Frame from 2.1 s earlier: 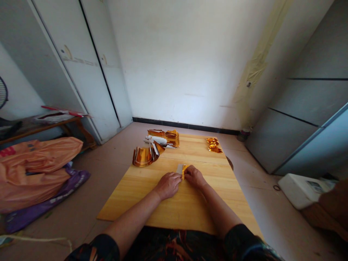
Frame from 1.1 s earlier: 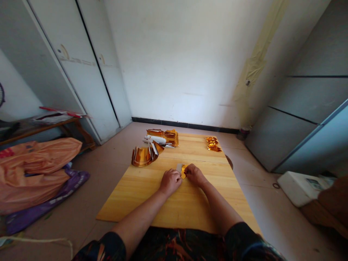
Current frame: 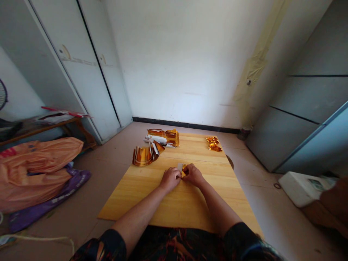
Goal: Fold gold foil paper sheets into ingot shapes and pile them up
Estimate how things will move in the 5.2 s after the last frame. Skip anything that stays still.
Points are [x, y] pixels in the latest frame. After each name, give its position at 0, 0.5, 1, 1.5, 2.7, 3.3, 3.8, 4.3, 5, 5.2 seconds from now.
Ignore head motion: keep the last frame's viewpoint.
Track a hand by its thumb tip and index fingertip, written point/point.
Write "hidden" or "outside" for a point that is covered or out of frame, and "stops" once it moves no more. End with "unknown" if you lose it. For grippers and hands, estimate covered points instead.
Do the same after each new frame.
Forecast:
right hand: [185, 177]/[185, 173] [187, 172]/[185, 175] [184, 179]/[185, 183] [186, 177]/[186, 179] [187, 176]/[186, 177] [185, 175]/[186, 177] [185, 174]/[186, 174] stops

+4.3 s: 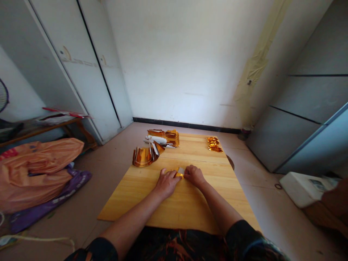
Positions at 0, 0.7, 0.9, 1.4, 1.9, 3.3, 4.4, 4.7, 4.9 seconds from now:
right hand: [186, 174]/[186, 174] [187, 175]/[186, 173] [188, 174]/[185, 173] [180, 183]/[178, 184] [183, 180]/[178, 178] [181, 174]/[178, 175] [181, 182]/[180, 180] [180, 180]/[179, 183] [183, 179]/[179, 179]

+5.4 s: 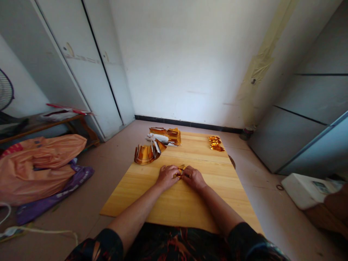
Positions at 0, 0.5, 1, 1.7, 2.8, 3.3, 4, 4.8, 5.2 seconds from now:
right hand: [182, 176]/[182, 177] [183, 174]/[183, 176] [184, 174]/[183, 176] [184, 174]/[184, 176] [182, 172]/[185, 174] [188, 174]/[189, 174] [191, 175]/[187, 175] [184, 179]/[184, 181] [184, 178]/[185, 182]

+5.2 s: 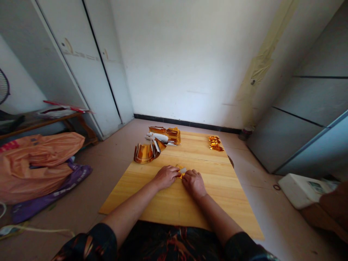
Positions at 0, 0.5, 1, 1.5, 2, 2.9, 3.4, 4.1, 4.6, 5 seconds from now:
left hand: [178, 176]/[182, 176] [180, 178]/[182, 177] [181, 176]/[181, 176] [178, 174]/[182, 175] [180, 171]/[183, 170] [180, 170]/[182, 166] [180, 170]/[182, 166] [181, 169]/[181, 167] [182, 171]/[184, 170] [179, 170]/[183, 170]
right hand: [183, 178]/[184, 181] [186, 177]/[187, 180] [185, 176]/[186, 177] [189, 175]/[188, 178] [191, 173]/[190, 175] stops

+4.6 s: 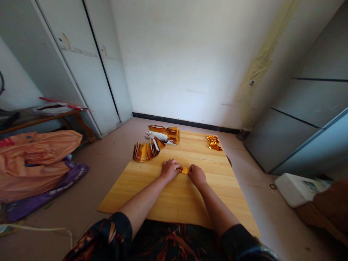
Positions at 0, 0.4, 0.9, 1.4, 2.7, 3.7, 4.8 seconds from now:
left hand: [181, 170]/[182, 169] [177, 169]/[182, 169] [176, 170]/[182, 169] [177, 174]/[181, 172] [177, 175]/[181, 171] [183, 176]/[185, 177] [178, 176]/[185, 176]
right hand: [192, 171]/[189, 171] [191, 172]/[189, 172] [189, 171]/[186, 173] [189, 171]/[187, 173] [181, 176]/[187, 170] [192, 176]/[189, 175] [195, 175]/[195, 172]

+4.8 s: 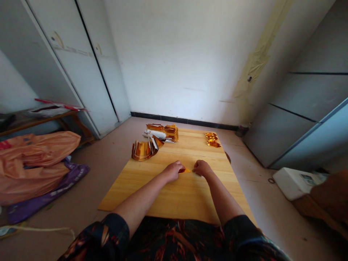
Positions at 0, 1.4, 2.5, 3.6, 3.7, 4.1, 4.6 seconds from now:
gold foil paper sheet: [185, 170] [187, 170] [178, 171] stops
left hand: [177, 173]/[184, 173] [179, 173]/[182, 175] [171, 174]/[175, 176] [175, 174]/[177, 170] stops
right hand: [194, 172]/[194, 169] [194, 172]/[194, 173] [178, 172]/[182, 170] unknown

